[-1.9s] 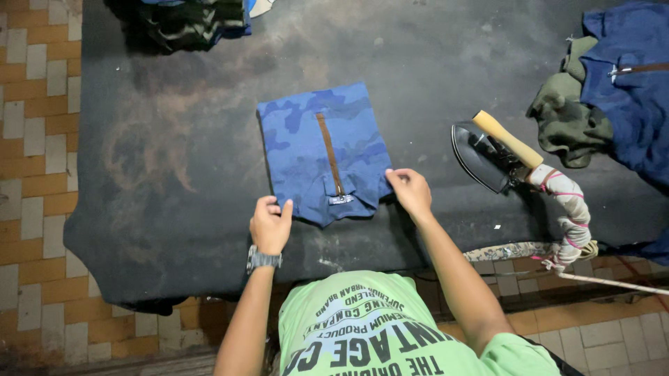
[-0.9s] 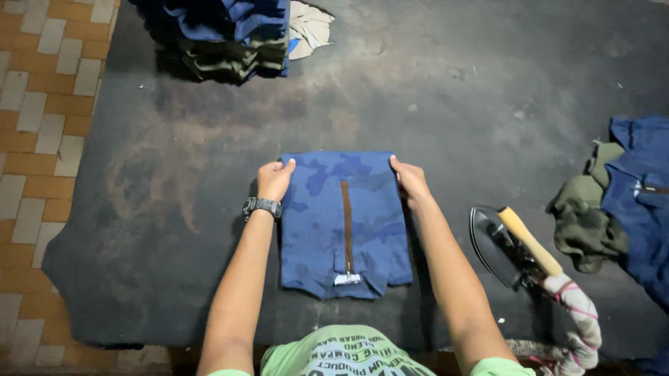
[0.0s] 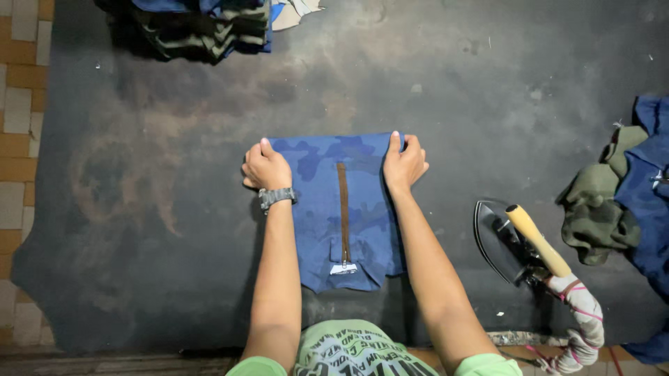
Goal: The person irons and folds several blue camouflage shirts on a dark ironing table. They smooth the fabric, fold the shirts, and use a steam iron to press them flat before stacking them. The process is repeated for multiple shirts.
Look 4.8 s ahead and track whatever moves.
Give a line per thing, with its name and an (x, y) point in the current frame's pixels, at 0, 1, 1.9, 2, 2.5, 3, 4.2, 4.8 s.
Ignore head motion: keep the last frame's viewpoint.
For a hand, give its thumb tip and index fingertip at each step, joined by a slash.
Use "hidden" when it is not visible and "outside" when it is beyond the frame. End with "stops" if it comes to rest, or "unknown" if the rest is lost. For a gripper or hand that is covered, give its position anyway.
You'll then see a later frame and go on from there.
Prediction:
blue camouflage zip-neck shirt: (340, 209) (335, 224) (343, 221) (343, 221) (343, 221) (343, 221) (311, 229) outside
steam iron with wooden handle: (517, 244) (498, 232) (319, 250) (322, 278) (384, 162) (431, 271) (534, 235) (534, 235)
left hand: (265, 139)/(266, 144) (290, 260)/(282, 263) (286, 284)/(273, 269) (259, 281)/(246, 270) (264, 290)/(245, 275) (282, 272)/(262, 255) (176, 205)/(199, 203) outside
right hand: (394, 133)/(401, 138) (506, 234)/(519, 223) (326, 254)/(328, 228) (330, 283)/(329, 263) (375, 174)/(391, 151) (433, 285)/(449, 267) (422, 187)/(433, 166) outside

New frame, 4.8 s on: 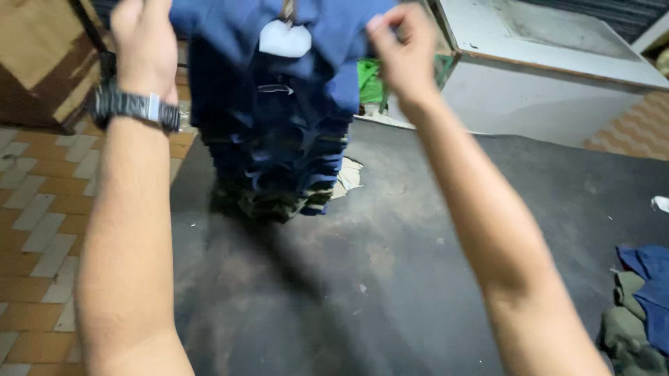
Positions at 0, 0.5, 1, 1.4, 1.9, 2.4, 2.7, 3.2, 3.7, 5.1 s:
blue camouflage zip-neck shirt: (277, 26) (279, 49) hidden hidden hidden hidden hidden hidden hidden hidden
steam iron with wooden handle: (586, 369) (586, 369) (586, 369) outside outside outside outside outside outside (584, 321)
blue camouflage zip-neck shirt: (650, 292) (650, 292) (650, 292) (650, 292) outside outside outside outside (370, 316) (384, 289)
left hand: (150, 1)/(152, 8) (241, 151)/(212, 135) outside/(410, 345) outside/(408, 352) (424, 375)/(421, 354) (425, 368)/(417, 350) (433, 365)/(421, 350) (404, 341)/(403, 329) (264, 305)/(276, 296) (345, 338)/(332, 344)
right hand: (373, 26)/(383, 33) (342, 209)/(355, 201) outside outside outside outside outside outside outside (568, 330)/(573, 316)

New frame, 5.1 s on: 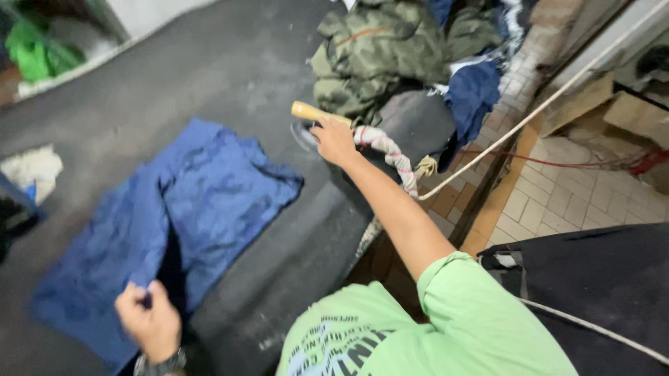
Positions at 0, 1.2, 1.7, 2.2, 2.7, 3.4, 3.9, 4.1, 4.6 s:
steam iron with wooden handle: (319, 127) (329, 139) stops
blue camouflage zip-neck shirt: (172, 225) (233, 271) (209, 262) (186, 265) (169, 220) (128, 227) (149, 237) (156, 247) (194, 241)
left hand: (155, 283)/(147, 296) outside outside (73, 303)/(78, 324) (53, 320)/(53, 331) (177, 243)/(182, 238) (143, 250)/(141, 250) (47, 330)/(35, 340) (151, 300)/(140, 304)
right hand: (317, 141)/(312, 130) (358, 211)/(361, 208) (370, 205)/(374, 197) (250, 156)/(262, 141) (244, 134)/(251, 132) (208, 252)/(201, 239) (289, 53)/(276, 57) (221, 106)/(219, 102) (271, 159)/(271, 153)

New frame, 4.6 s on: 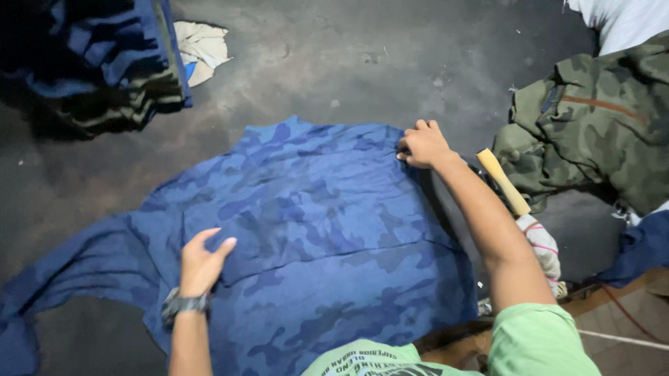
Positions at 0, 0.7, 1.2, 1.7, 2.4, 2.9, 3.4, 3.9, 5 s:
blue camouflage zip-neck shirt: (314, 240) (311, 230) (314, 248) (308, 261) (316, 246) (321, 241) (321, 245) (314, 248) (327, 247)
left hand: (227, 241)/(213, 234) (213, 230)/(187, 230) (207, 227)/(209, 214) (64, 294)/(25, 303) (191, 214)/(204, 192) (153, 209)/(158, 200) (146, 224)/(151, 208) (213, 333)/(187, 326) (401, 186)/(382, 157)
right hand: (402, 158)/(404, 150) (393, 225)/(404, 215) (460, 244)/(431, 228) (447, 279)/(442, 265) (397, 212)/(355, 218) (410, 218)/(415, 213) (399, 181)/(406, 175) (437, 236)/(442, 229) (471, 261)/(474, 264)

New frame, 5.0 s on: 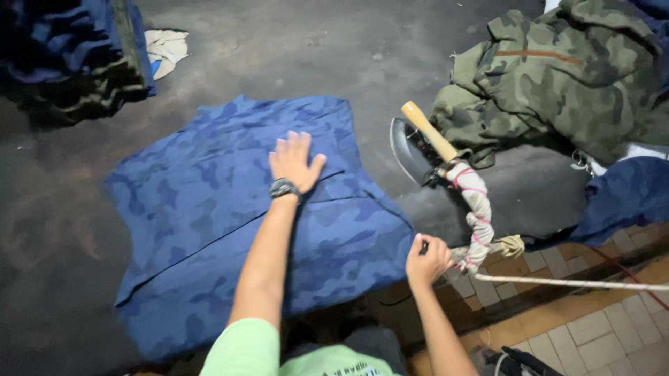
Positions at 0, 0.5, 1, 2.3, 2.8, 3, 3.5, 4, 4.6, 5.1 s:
blue camouflage zip-neck shirt: (256, 219) (253, 213) (219, 222) (234, 218) (227, 211) (235, 220) (242, 225) (222, 223) (247, 213) (248, 213)
left hand: (321, 157)/(300, 132) (344, 131)/(333, 131) (235, 147)/(243, 147) (257, 194)/(251, 177) (152, 328)/(142, 341) (182, 336)/(191, 342) (208, 336)/(210, 345) (149, 223)/(139, 234) (234, 182)/(223, 185) (188, 139)/(192, 148)
right hand: (416, 235)/(421, 238) (391, 293)/(395, 294) (316, 367)/(314, 357) (348, 301)/(354, 303) (335, 300)/(342, 301) (267, 342)/(276, 339) outside/(209, 375) (206, 365)/(216, 360) (291, 315)/(301, 319) (243, 151)/(253, 143)

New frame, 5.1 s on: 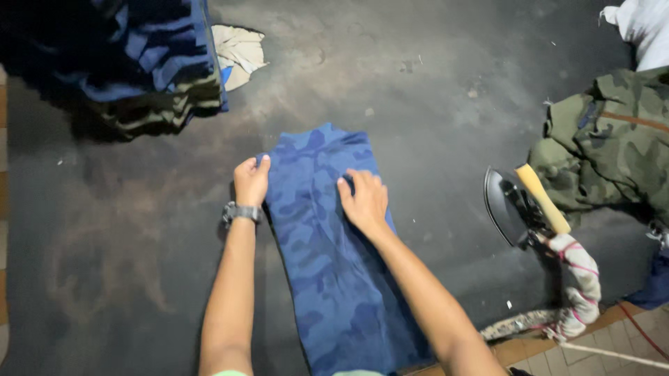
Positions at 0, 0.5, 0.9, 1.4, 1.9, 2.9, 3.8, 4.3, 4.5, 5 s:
blue camouflage zip-neck shirt: (337, 251) (334, 236) (335, 242) (334, 252) (335, 242) (334, 245) (342, 258) (372, 293) (372, 272) (331, 213)
left hand: (266, 155)/(265, 164) (322, 192)/(311, 173) (283, 165)/(275, 155) (275, 155)/(259, 143) (311, 365)/(303, 366) outside (315, 360)/(313, 361) outside (319, 347)/(319, 345) (272, 187)/(272, 178)
right hand: (342, 183)/(350, 172) (338, 163)/(345, 151) (335, 184)/(346, 179) (333, 186)/(337, 176) (415, 343)/(421, 340) (388, 355)/(387, 342) (413, 341)/(411, 349) (465, 371)/(460, 364) (468, 306)/(464, 298) (365, 170)/(363, 157)

